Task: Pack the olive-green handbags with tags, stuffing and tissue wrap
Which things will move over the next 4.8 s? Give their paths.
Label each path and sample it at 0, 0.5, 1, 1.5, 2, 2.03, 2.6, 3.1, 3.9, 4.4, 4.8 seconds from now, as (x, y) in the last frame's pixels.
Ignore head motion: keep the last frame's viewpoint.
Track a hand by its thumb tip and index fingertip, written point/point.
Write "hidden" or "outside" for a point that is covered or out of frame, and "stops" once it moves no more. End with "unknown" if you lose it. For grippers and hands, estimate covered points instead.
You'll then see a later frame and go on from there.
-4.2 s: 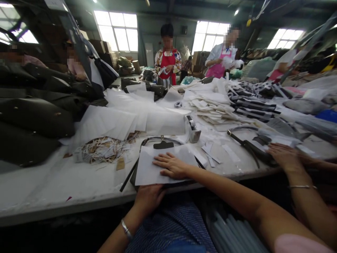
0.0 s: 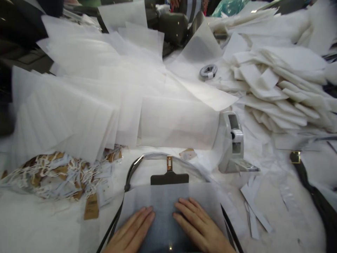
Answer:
olive-green handbag with gold clasp: (170, 216) (170, 216) (170, 216) (170, 216) (170, 216) (170, 216) (171, 234) (173, 244) (169, 244) (169, 247) (169, 239)
white tissue wrap sheet: (171, 219) (171, 224) (170, 229) (171, 229) (173, 250) (173, 252) outside stops
left hand: (143, 237)/(155, 218) (159, 229)/(154, 211) (160, 224)/(148, 223) (164, 233)/(171, 225) outside/(176, 238) outside/(176, 238) outside/(176, 242) outside outside outside outside
right hand: (189, 226)/(175, 218) (191, 220)/(188, 208) (184, 212)/(194, 215) (182, 207)/(191, 207) (182, 209)/(190, 202) (182, 210)/(190, 202) (174, 199)/(167, 185) (186, 247)/(167, 250) outside/(167, 246) outside/(163, 252) outside/(164, 249)

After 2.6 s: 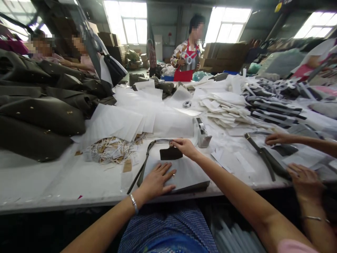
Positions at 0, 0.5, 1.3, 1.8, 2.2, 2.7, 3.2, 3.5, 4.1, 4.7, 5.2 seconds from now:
left hand: (174, 188)/(175, 171) (169, 188)/(173, 178) (169, 190)/(178, 185) (167, 184)/(172, 179) (169, 177)/(174, 174) (169, 178)/(173, 177) (170, 177)/(173, 179) (173, 177)/(173, 176) (171, 172)/(173, 172) stops
right hand: (172, 143)/(168, 142) (181, 175)/(171, 174) (176, 181)/(171, 167) (175, 185)/(169, 168) (176, 184)/(169, 166) (175, 184)/(169, 167) (176, 184)/(170, 169) (176, 183)/(170, 168) (176, 184)/(173, 160) stops

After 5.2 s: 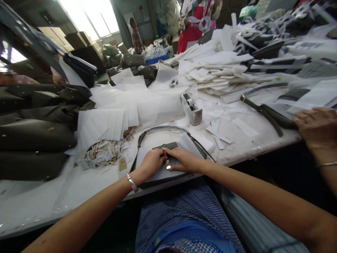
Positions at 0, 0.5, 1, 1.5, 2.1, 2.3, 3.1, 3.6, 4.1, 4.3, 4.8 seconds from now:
left hand: (165, 157)/(166, 160) (165, 158)/(165, 157) (165, 158)/(165, 161) (167, 158)/(169, 158) (167, 158)/(167, 159) (165, 157)/(166, 160) (162, 163)/(164, 161) (162, 164)/(164, 166) (162, 164)/(164, 165) (162, 164)/(164, 164) (160, 157)/(160, 152)
right hand: (170, 170)/(161, 148) (170, 170)/(162, 149) (170, 170)/(162, 149) (170, 170)/(163, 146) (170, 169)/(163, 146) (170, 169)/(162, 147) (170, 164)/(163, 160) (161, 146)/(160, 147) (157, 134)/(157, 134) (160, 131)/(159, 134) (158, 134)/(156, 133)

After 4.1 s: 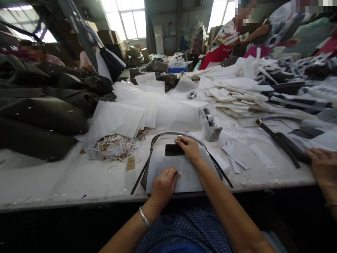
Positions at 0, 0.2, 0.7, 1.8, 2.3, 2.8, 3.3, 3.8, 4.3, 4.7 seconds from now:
left hand: (175, 175)/(177, 176) (175, 175)/(177, 175) (176, 167)/(177, 162) (171, 146)/(170, 148) (172, 146)/(169, 148) (173, 142)/(171, 144) (173, 147)/(172, 147) (170, 149)/(170, 151) (172, 147)/(171, 147) (173, 147)/(172, 149)
right hand: (174, 142)/(173, 142) (177, 140)/(175, 142) (175, 142)/(172, 141) (172, 146)/(169, 146) stops

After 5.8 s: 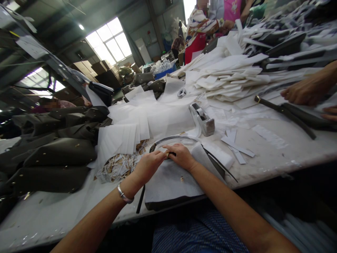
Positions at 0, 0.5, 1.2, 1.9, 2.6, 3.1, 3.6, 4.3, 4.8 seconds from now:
left hand: (166, 158)/(165, 158) (166, 158)/(165, 158) (163, 155)/(163, 158) (163, 156)/(163, 156) (162, 151)/(162, 153) (163, 146)/(165, 151) (152, 147)/(151, 149) outside (189, 203)/(187, 190)
right hand: (167, 154)/(162, 147) (167, 154)/(162, 147) (166, 157)/(160, 146) (163, 161)/(163, 155) (165, 157)/(163, 157) (165, 158)/(164, 158) (165, 157)/(165, 157) stops

